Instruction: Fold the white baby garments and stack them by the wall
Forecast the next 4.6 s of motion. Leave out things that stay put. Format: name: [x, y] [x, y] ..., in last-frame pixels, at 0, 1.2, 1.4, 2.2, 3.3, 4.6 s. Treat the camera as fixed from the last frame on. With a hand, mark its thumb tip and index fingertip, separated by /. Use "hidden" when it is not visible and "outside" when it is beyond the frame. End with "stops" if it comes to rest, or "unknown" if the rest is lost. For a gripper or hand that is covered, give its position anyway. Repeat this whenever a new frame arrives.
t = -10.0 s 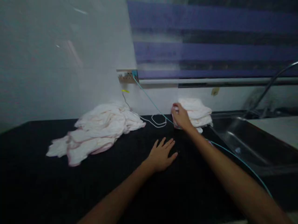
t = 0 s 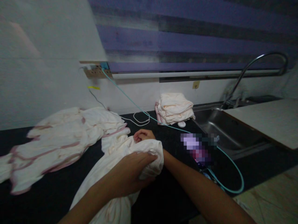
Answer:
white pants with pink trim: [116, 168] [116, 166] [116, 166] [118, 168] [145, 172] [151, 178]
left hand: [151, 178]/[157, 161] [146, 170]/[148, 172] [150, 168]/[146, 172] [156, 174]/[154, 178] unknown
right hand: [136, 134]/[135, 137] [154, 125]/[153, 123] [153, 124]/[153, 125] [155, 125]/[154, 129] [172, 136]/[172, 130] [170, 148]/[164, 141]

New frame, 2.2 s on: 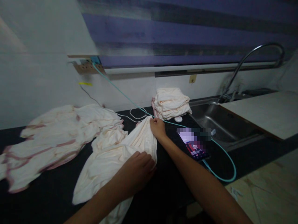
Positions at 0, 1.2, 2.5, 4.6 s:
white pants with pink trim: [114, 163] [142, 166] [147, 171] [142, 155]
right hand: [151, 120]/[150, 125] [168, 131]/[168, 125] [166, 143]/[160, 136] [159, 141]/[159, 134]

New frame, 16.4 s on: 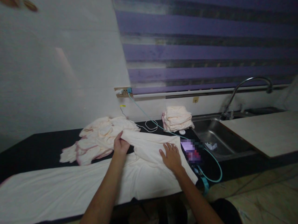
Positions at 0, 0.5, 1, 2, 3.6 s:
white pants with pink trim: [133, 173] [127, 174] [126, 174] [122, 175] [118, 182]
right hand: [161, 151]/[164, 145] [163, 150]/[163, 144] [160, 141]/[162, 133] [162, 140]/[164, 135] [165, 143]/[165, 138]

